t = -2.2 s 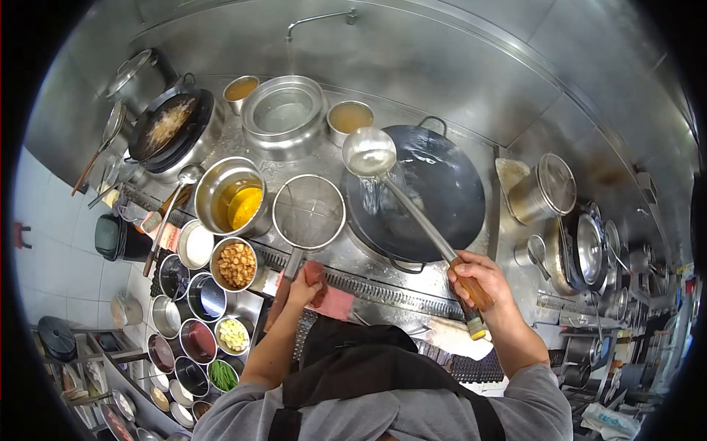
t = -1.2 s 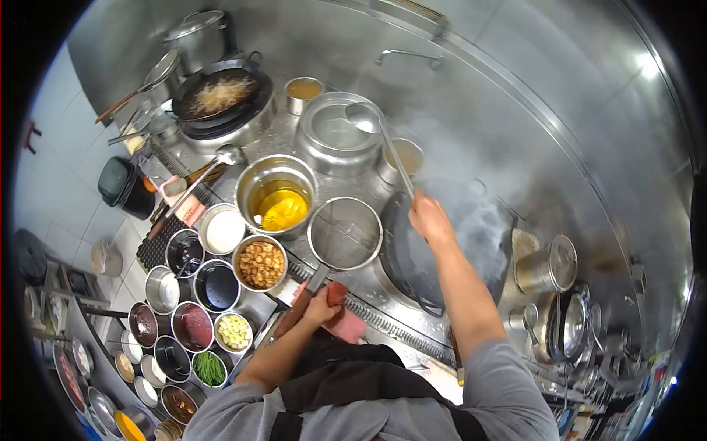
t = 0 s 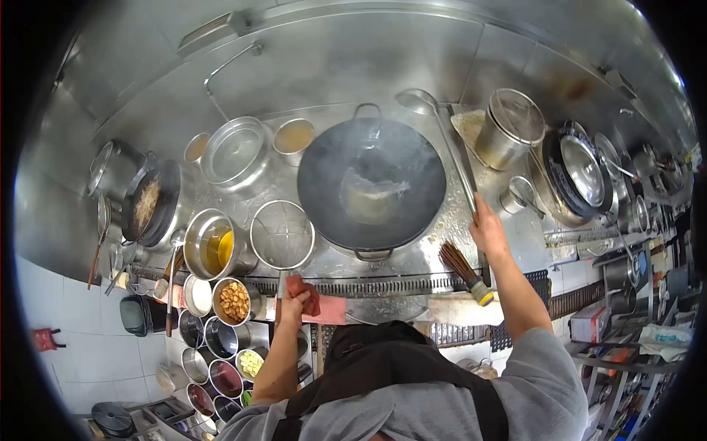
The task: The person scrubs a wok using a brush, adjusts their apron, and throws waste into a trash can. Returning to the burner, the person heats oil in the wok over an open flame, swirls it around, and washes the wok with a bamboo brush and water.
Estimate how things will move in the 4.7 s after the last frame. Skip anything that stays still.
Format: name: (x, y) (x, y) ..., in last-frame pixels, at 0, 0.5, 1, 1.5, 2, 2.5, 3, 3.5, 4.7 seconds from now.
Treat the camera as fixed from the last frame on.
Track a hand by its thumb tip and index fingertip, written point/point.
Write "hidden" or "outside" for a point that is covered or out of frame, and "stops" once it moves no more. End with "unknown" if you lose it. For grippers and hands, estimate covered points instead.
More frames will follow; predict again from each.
steel ladle with wooden handle: (455, 155) (479, 254) (475, 258) stops
bamboo wok brush: (467, 273) (467, 273) (467, 273) (467, 273) (467, 273) (467, 273) (467, 273) (467, 273) (464, 227)
red cloth: (304, 293) (363, 257) (361, 252) (362, 248) (358, 249) (362, 248) (358, 249) (366, 245) (318, 236)
left hand: (309, 293)/(300, 281) (361, 242)/(359, 240) (364, 249)/(366, 242) (363, 247)/(368, 247) (360, 249)/(361, 245) (364, 247)/(368, 245) (361, 250)/(362, 245) (369, 245)/(368, 245) (322, 238)/(324, 232)
right hand: (475, 224)/(477, 196) (502, 308)/(504, 290) (442, 327)/(445, 321) (434, 309)/(439, 304) (437, 310)/(441, 305) (442, 315)/(447, 310) (437, 310)/(441, 306) (438, 316)/(442, 311) (470, 262)/(481, 240)

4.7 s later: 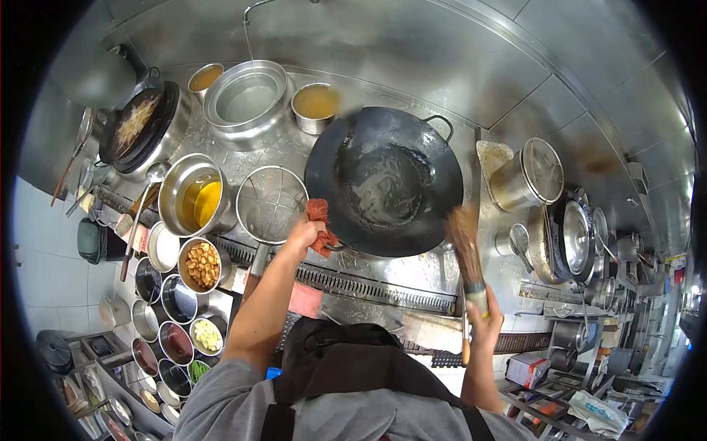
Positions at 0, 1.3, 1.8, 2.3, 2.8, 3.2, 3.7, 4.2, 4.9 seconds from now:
black wok: (383, 182) (380, 174) (382, 175) (384, 174) (387, 178) (383, 192) (410, 185) (410, 199) (390, 177)
bamboo wok brush: (470, 265) (412, 220) (359, 146) (376, 218) (357, 177) (455, 208) (377, 262) (375, 267) (453, 160)
red cloth: (320, 226) (322, 226) (323, 228) (323, 226) (324, 227) (301, 239) (327, 236) (324, 269) (361, 249)
left hand: (324, 230)/(327, 222) (328, 231)/(332, 226) (327, 229)/(332, 226) (327, 230)/(329, 221) (327, 229)/(331, 222) (306, 245)/(309, 230) (329, 261)/(323, 239) (328, 285)/(328, 267) (365, 252)/(361, 237)
right hand: (467, 302)/(483, 284) (425, 229)/(428, 211) (378, 166)/(384, 147) (399, 228)/(400, 211) (379, 201)/(381, 183) (474, 242)/(480, 226) (415, 307)/(416, 282) (422, 302)/(419, 284) (459, 173)/(468, 168)

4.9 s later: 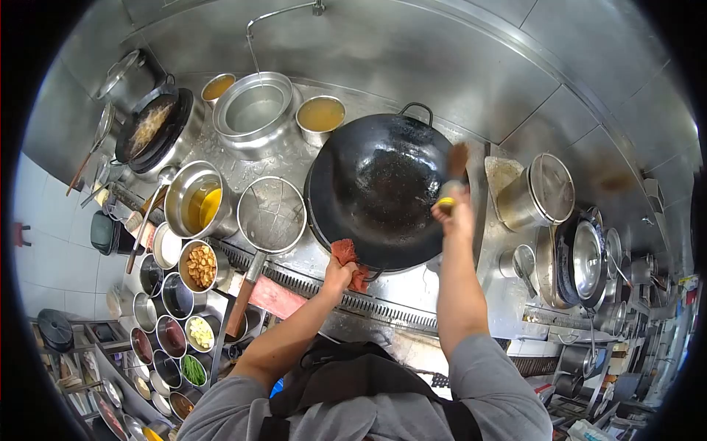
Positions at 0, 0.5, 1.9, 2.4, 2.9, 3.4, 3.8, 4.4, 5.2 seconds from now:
bamboo wok brush: (454, 176) (477, 156) (420, 175) (467, 150) (489, 158) (465, 198) (353, 223) (380, 174) (452, 297)
red cloth: (350, 263) (348, 265) (285, 292) (285, 290) (284, 290) (284, 289) (283, 288) (284, 288) (353, 269)
left hand: (354, 267)/(352, 252) (351, 268)/(347, 255) (291, 295)/(281, 285) (290, 294)/(280, 284) (290, 294)/(282, 282) (290, 292)/(281, 281) (289, 291)/(280, 281) (290, 292)/(280, 283) (359, 262)/(365, 263)
right hand: (454, 190)/(467, 184) (471, 186)/(482, 170) (414, 201)/(429, 183) (447, 185)/(466, 171) (473, 192)/(490, 174) (469, 226)/(474, 207) (371, 248)/(374, 226) (380, 192)/(394, 177) (452, 331)/(466, 319)

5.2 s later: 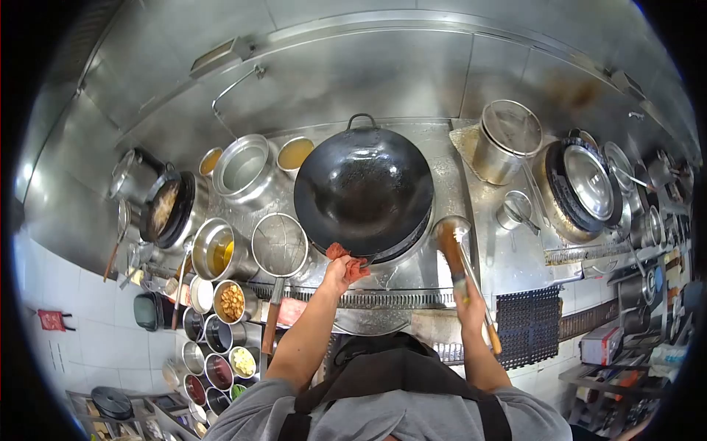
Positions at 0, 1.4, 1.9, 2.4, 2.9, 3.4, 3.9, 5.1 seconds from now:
black wok: (363, 191) (339, 214) (365, 204) (367, 198) (367, 198) (366, 199) (368, 197) (304, 227)
bamboo wok brush: (454, 262) (451, 293) stops
red cloth: (348, 262) (301, 280) (332, 270) (340, 263) (342, 263) (339, 264) (343, 262) (252, 281)
left hand: (351, 254)/(357, 254) (305, 283)/(306, 268) (335, 269)/(330, 252) (343, 263)/(340, 246) (345, 263)/(347, 252) (341, 262)/(346, 257) (345, 262)/(345, 256) (260, 281)/(259, 262)

